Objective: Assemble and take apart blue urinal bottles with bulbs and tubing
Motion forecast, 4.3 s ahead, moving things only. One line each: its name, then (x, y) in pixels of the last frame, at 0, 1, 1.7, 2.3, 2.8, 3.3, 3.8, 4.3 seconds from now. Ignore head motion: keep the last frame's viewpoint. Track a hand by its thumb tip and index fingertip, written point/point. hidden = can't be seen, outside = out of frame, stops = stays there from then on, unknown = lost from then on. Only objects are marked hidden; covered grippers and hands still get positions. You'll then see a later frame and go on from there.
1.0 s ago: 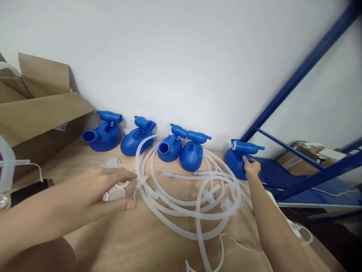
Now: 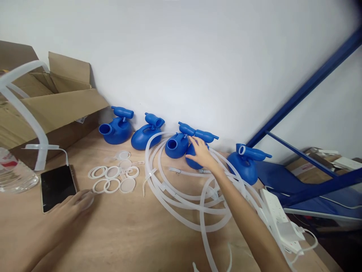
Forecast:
blue urinal bottle: (176, 146) (165, 155) (169, 174) (171, 175) (173, 177) (174, 178) (172, 175) (172, 161)
blue bulb attachment: (187, 129) (182, 136) (194, 154) (196, 156) (195, 155) (194, 156) (196, 155) (194, 150)
white plastic ring: hidden (105, 182) (156, 159) (161, 164) (169, 163) hidden hidden hidden
right hand: (187, 155)/(189, 136) (158, 154)/(160, 141) (151, 168)/(155, 150) (158, 173)/(164, 157) (159, 176)/(164, 161) (161, 177)/(163, 162) (160, 170)/(165, 157) (178, 157)/(183, 141)

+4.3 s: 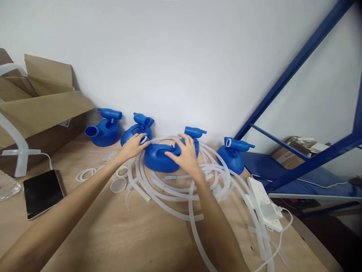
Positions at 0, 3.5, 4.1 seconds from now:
blue bulb attachment: (181, 146) (197, 146) (193, 157)
white plastic ring: hidden (102, 174) (180, 155)
left hand: (150, 141)/(147, 135) (109, 174)/(105, 176) (186, 166)/(186, 143)
right hand: (166, 153)/(170, 138) (189, 154)/(199, 138) (187, 166)/(191, 147)

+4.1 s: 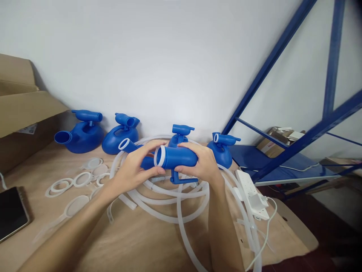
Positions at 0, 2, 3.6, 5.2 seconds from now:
blue urinal bottle: (146, 159) (146, 159) (155, 164) (151, 162)
blue bulb attachment: (176, 157) (155, 171) (151, 141) (149, 140)
blue urinal bottle: (178, 141) (178, 141) (178, 141) (183, 167)
white plastic ring: (124, 144) (124, 144) (131, 138) (135, 134)
white plastic ring: (160, 156) (141, 172) (145, 149) (142, 145)
left hand: (167, 169)/(167, 142) (148, 183)/(163, 147) (156, 151)/(143, 140) (75, 168)/(68, 174)
right hand: (170, 168)/(175, 147) (154, 158)/(160, 166) (158, 159)/(161, 150) (181, 164)/(181, 164)

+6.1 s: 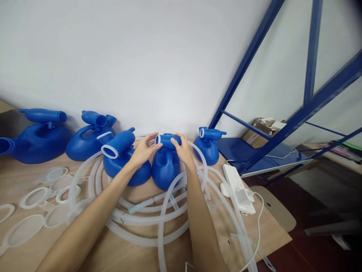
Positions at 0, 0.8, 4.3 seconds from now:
left hand: (162, 144)/(159, 134) (154, 145)/(168, 144) (75, 150)/(67, 138)

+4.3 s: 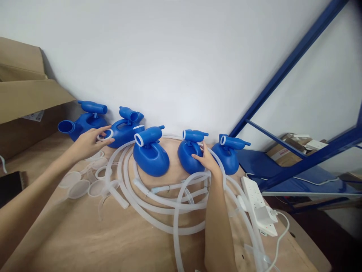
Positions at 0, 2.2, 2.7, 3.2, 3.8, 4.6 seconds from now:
blue urinal bottle: hidden hidden hidden (183, 163) (177, 160) (177, 158)
blue bulb attachment: hidden hidden hidden (191, 148) (186, 147) (183, 143)
white plastic ring: hidden hidden hidden (193, 158) (188, 157) (181, 150)
white plastic ring: (105, 134) hidden (177, 164) (173, 150) (168, 149) (166, 140)
left hand: (118, 139)/(110, 128) (170, 189)/(172, 186) (182, 159)/(182, 167) (154, 168)/(156, 169) (112, 190)/(122, 176) (110, 174)/(122, 168)

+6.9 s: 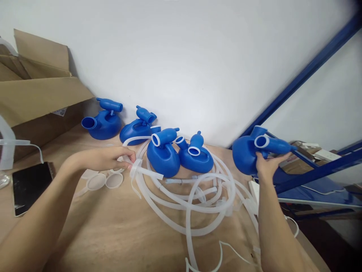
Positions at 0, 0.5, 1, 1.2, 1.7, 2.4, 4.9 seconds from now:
blue urinal bottle: (247, 155) (229, 175) (191, 219) (189, 219) (188, 223) hidden (249, 159)
blue bulb attachment: (275, 145) (254, 157) (208, 184) (204, 183) (201, 187) (203, 197) (163, 192)
translucent tubing with cap: (175, 204) (175, 207) (163, 210) (161, 208) (160, 212) (164, 217) (182, 212)
left hand: (132, 166)/(132, 166) (162, 164)/(169, 149) (183, 197)/(188, 162) (180, 190)/(185, 163) (176, 192)/(182, 170) (186, 207)/(186, 179) (152, 189)/(159, 178)

